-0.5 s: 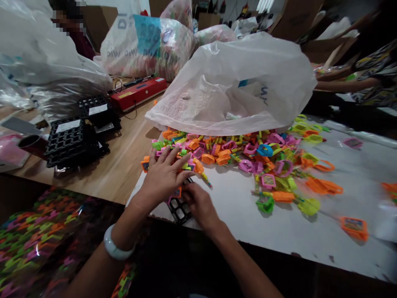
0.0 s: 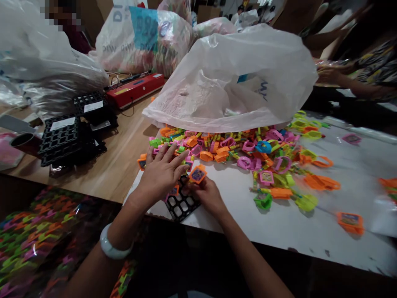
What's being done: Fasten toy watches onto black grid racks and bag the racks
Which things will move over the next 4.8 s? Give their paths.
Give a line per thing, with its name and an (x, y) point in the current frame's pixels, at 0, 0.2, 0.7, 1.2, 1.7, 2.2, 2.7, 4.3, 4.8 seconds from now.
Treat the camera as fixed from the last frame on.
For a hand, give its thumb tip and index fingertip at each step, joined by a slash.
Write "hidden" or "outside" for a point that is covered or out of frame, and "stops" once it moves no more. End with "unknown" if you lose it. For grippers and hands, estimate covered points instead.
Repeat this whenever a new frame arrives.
orange toy watch: (198, 175) (195, 179) (184, 189) (182, 188) (182, 188) (182, 188) (182, 188) hidden hidden
orange toy watch: (206, 156) (206, 156) (206, 156) (196, 173) (202, 163) (201, 173) (191, 180) hidden hidden
left hand: (186, 165)/(187, 152) (186, 165)/(188, 152) (196, 165)/(197, 149) (193, 166)/(195, 152) (193, 166)/(194, 151) (193, 164)/(194, 150) (195, 167)/(195, 148) unknown
right hand: (190, 185)/(189, 180) (187, 189)/(183, 188) (190, 185)/(184, 183) (208, 172)/(206, 163) (207, 179)/(208, 179) (189, 184)/(191, 184) (189, 189)/(184, 181) unknown

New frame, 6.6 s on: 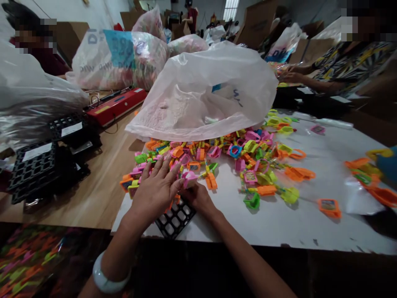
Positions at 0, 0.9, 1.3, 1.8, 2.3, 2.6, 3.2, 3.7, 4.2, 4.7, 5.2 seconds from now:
black grid rack: (172, 213) (172, 215) (173, 205) (169, 205) (170, 201) (170, 201) (171, 200) (174, 203) stops
pink toy watch: (190, 179) (184, 189) hidden hidden hidden hidden hidden hidden hidden hidden hidden
orange toy watch: (211, 180) (211, 180) (203, 177) (194, 190) (172, 208) (170, 212) (170, 210) (164, 214) stops
light green toy watch: hidden hidden hidden (212, 166) (212, 166) (212, 166) (212, 166) (212, 166) (200, 176) (183, 196) (175, 204)
left hand: (182, 180)/(180, 161) (189, 193)/(188, 184) (185, 183)/(185, 164) (180, 183)/(184, 166) (180, 183)/(183, 168) (180, 183)/(183, 169) (180, 182)/(183, 168) (184, 184)/(183, 168) (182, 184)/(183, 168) (182, 183)/(183, 168) (185, 186)/(182, 167)
right hand: (179, 190)/(179, 186) (186, 191)/(180, 186) (214, 169)/(208, 169) (182, 206)/(184, 204) (163, 214)/(168, 215) (167, 213)/(169, 211) (164, 215)/(164, 211) (191, 185)/(188, 183) (208, 190)/(209, 186) (173, 210)/(175, 207) (170, 208)/(167, 200)

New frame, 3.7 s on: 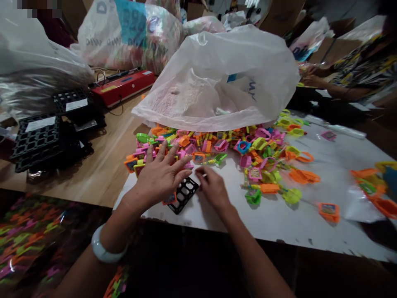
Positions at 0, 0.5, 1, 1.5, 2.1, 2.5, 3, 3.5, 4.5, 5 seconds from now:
light green toy watch: (221, 158) (205, 167) (188, 184) (179, 191) (182, 193) (182, 193) (182, 193) (182, 193) hidden hidden
green toy watch: (253, 195) (253, 195) (253, 195) (253, 195) (238, 194) (232, 175) stops
orange toy watch: (269, 188) (269, 188) (269, 188) (269, 188) (269, 188) (269, 184) (199, 176) (192, 178) hidden hidden
right hand: (195, 175)/(192, 173) (211, 182)/(212, 178) (175, 197)/(177, 195) (172, 196)/(169, 188) (244, 194)/(240, 185) (256, 197)/(261, 199) (190, 190)/(189, 182) (185, 189)/(182, 181) (180, 188)/(174, 184) (204, 168)/(197, 160)

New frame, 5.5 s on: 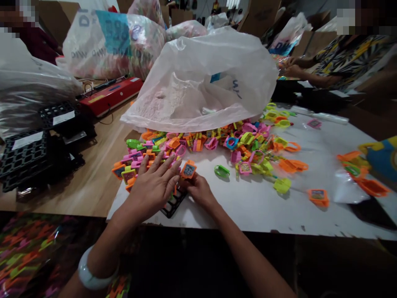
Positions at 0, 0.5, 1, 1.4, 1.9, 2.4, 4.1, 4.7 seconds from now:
black grid rack: (169, 197) (170, 198) (169, 199) (170, 198) (161, 195) (161, 197) (160, 198) (163, 199)
orange toy watch: (188, 170) (184, 182) (179, 186) (178, 184) hidden hidden hidden hidden
pink toy watch: (180, 150) (180, 150) (180, 150) (180, 150) (172, 156) (179, 161) hidden hidden
orange toy watch: hidden hidden hidden hidden hidden hidden (182, 160) (200, 167)
left hand: (177, 176)/(182, 159) (179, 179)/(189, 162) (179, 178)/(183, 158) (180, 180)/(183, 162) (167, 179)/(172, 168) (171, 173)/(173, 160) (172, 174)/(175, 161) (183, 177)/(187, 164)
right hand: (183, 180)/(181, 175) (181, 187)/(176, 185) (178, 185)/(173, 184) (175, 185)/(172, 183) (180, 162)/(180, 158) (174, 177)/(174, 171) (194, 162)/(190, 159) (190, 189)/(193, 186)

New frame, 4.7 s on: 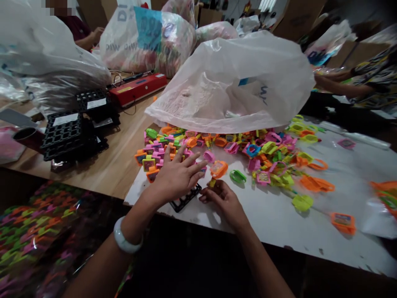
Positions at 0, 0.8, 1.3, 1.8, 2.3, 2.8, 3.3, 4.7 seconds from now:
black grid rack: (181, 193) (182, 197) (185, 193) (186, 194) (189, 195) (190, 193) (191, 190) hidden
orange toy watch: (218, 169) (195, 201) (179, 205) (180, 206) (180, 206) (180, 206) (180, 206) hidden
pink toy watch: (209, 156) (209, 156) (209, 156) (206, 164) (203, 191) (208, 195) (192, 200) (186, 201)
right hand: (206, 188)/(208, 186) (180, 209)/(178, 207) (180, 206)/(170, 202) (216, 170)/(217, 170) (186, 201)/(184, 199) (196, 206)/(191, 204) (184, 201)/(177, 194) (192, 195)/(191, 195)

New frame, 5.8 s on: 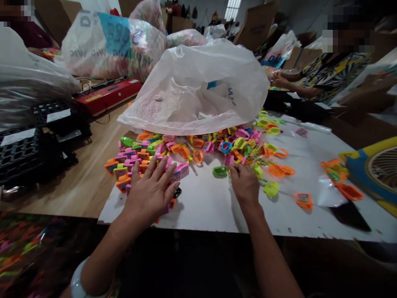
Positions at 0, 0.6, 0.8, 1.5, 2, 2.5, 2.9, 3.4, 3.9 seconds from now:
pink toy watch: hidden (215, 166) (218, 169) (180, 189) (176, 193) hidden hidden hidden hidden
yellow toy watch: hidden hidden hidden hidden (253, 175) (221, 176) (205, 175) (182, 180) (177, 188)
left hand: (177, 182)/(175, 163) (181, 186)/(177, 165) (177, 183)/(178, 165) (177, 182)/(178, 164) (176, 183)/(178, 181) (179, 186)/(178, 183) (180, 185)/(184, 173) (180, 186)/(184, 165) (180, 185)/(180, 179)
right hand: (226, 168)/(226, 169) (220, 181)/(224, 182) (204, 183)/(206, 184) (174, 193)/(168, 190) (251, 174)/(248, 170) (227, 180)/(226, 174) (201, 186)/(202, 186) (179, 187)/(174, 181) (176, 191)/(170, 189)

